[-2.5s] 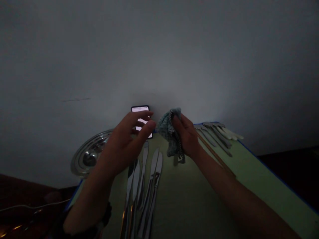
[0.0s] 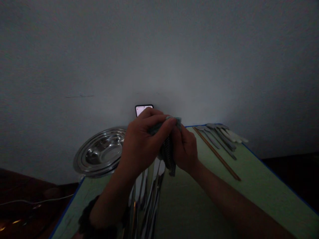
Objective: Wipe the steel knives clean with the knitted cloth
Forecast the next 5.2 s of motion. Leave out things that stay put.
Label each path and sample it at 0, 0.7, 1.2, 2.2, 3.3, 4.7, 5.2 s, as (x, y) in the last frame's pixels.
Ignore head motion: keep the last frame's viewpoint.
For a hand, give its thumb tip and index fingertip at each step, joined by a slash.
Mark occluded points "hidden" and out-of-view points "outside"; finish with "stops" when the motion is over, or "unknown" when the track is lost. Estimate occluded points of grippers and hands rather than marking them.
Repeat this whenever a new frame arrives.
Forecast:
blue-green knitted cloth: (167, 146) (164, 152) (164, 153) (171, 171) (182, 168) (211, 170) (207, 174)
steel table knife: hidden (168, 121) (170, 123) (172, 146) (169, 141) (170, 150) (174, 157)
left hand: (174, 122)/(176, 125) (171, 127)/(170, 132) (173, 131)/(169, 137) (174, 158)/(170, 159) (171, 148)/(170, 150) unknown
right hand: (171, 129)/(164, 132) (168, 134)/(164, 143) (170, 135)/(165, 144) (170, 160)/(170, 164) (176, 156)/(181, 161) (199, 159)/(206, 163) (191, 165)/(200, 168)

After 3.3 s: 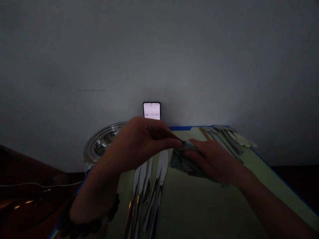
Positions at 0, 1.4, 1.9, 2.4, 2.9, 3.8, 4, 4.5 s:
blue-green knitted cloth: (188, 166) (218, 170) (213, 174) (223, 170) (232, 162) (223, 172) (221, 174) (216, 174)
steel table knife: (177, 138) (177, 148) (181, 154) (181, 147) (192, 143) (192, 146) stops
right hand: (183, 153)/(187, 159) (206, 158)/(213, 163) (198, 164)/(206, 167) (207, 156)/(211, 165) (215, 144)/(213, 159) (205, 154)/(210, 166) (203, 154)/(206, 168) (199, 154)/(200, 168)

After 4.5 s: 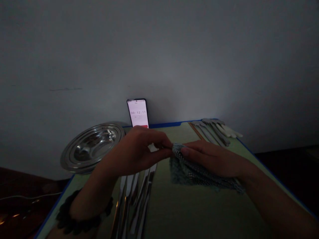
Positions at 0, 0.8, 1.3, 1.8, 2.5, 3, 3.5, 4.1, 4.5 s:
blue-green knitted cloth: (197, 173) (220, 166) (205, 176) (189, 170) (188, 172) (198, 171) (211, 164) (206, 173) (204, 181)
steel table knife: (173, 143) (171, 142) (168, 154) (156, 133) (146, 137) (131, 133) (144, 125) (153, 134) (151, 134)
left hand: (173, 152)/(172, 154) (128, 133)/(126, 141) (153, 155)/(147, 164) (130, 105)/(126, 120) (157, 130)/(140, 152) (130, 120)/(118, 147) (157, 139)/(140, 160) (170, 146)/(173, 138) (169, 148)/(165, 143)
right hand: (179, 153)/(183, 167) (201, 148)/(205, 160) (184, 160)/(194, 171) (177, 152)/(172, 161) (174, 154)/(177, 165) (183, 155)/(192, 164) (195, 140)/(197, 154) (187, 153)/(191, 159) (179, 161)/(187, 164)

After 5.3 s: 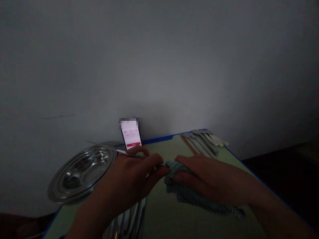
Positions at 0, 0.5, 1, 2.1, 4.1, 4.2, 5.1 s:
blue-green knitted cloth: (192, 195) (200, 179) (198, 173) (195, 170) (199, 179) (197, 179) (178, 192)
steel table knife: (142, 158) (139, 153) (145, 145) (163, 167) (139, 147) (140, 146) (145, 159)
left hand: (167, 168)/(160, 169) (150, 155)/(145, 155) (136, 149)/(136, 139) (160, 172)/(154, 174) (102, 134)/(98, 133) (98, 129)/(99, 130) (106, 130)/(116, 145)
right hand: (174, 179)/(179, 181) (183, 165)/(185, 166) (183, 160)/(184, 160) (189, 167)/(186, 163) (181, 167)/(193, 172) (180, 166)/(193, 172) (164, 172)/(175, 182)

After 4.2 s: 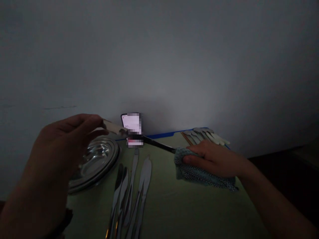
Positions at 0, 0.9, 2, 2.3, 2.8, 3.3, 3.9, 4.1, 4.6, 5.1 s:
blue-green knitted cloth: (199, 174) (181, 186) (172, 183) (168, 165) (171, 204) (184, 199) (179, 199) (177, 201) (193, 181) (187, 183)
steel table knife: (144, 139) (149, 152) (130, 151) (135, 156) (148, 163) (141, 155) (150, 166) (141, 160) (121, 147) (137, 154)
left hand: (102, 120)/(103, 122) (111, 122)/(121, 136) (73, 119)/(98, 134) (90, 121)/(114, 139) (106, 130)/(127, 153) (99, 124)/(110, 145) (105, 132)/(120, 165) (113, 131)/(124, 163) (47, 123)/(68, 149) (72, 134)/(89, 163)
right hand: (183, 161)/(195, 168) (167, 166)/(177, 176) (164, 167)/(169, 176) (170, 155)/(164, 161) (157, 179)/(161, 185) (159, 175)/(173, 185) (160, 178)/(171, 187) (156, 175)/(166, 185) (171, 165)/(182, 172) (169, 167)/(179, 173)

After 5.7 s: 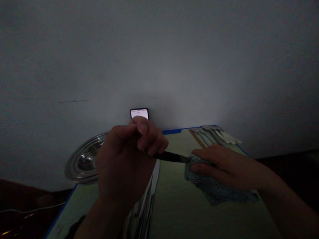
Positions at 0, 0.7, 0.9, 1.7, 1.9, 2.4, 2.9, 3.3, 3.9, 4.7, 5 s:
blue-green knitted cloth: (214, 187) (212, 187) (223, 179) (242, 182) (236, 191) (218, 181) (193, 175) stops
steel table knife: (162, 156) (167, 169) (159, 163) (174, 161) (182, 166) (162, 152) (133, 135) (174, 143) (196, 140) (191, 141) (191, 141)
left hand: (139, 123)/(141, 133) (164, 177)/(162, 187) (148, 173)/(144, 193) (171, 163)/(153, 166) (184, 167)/(164, 172) (154, 149)/(148, 155) (116, 131)/(112, 135) (170, 138)/(166, 135) (174, 161)/(174, 158) (174, 168)/(175, 168) (175, 168)/(176, 168)
right hand: (190, 168)/(196, 172) (189, 176)/(198, 181) (201, 164)/(208, 172) (213, 166)/(223, 174) (204, 176)/(212, 181) (192, 164)/(197, 168) (192, 162)/(187, 150) (189, 149)/(188, 154) (197, 141)/(195, 146) (196, 145)/(190, 140) (197, 146)/(192, 142)

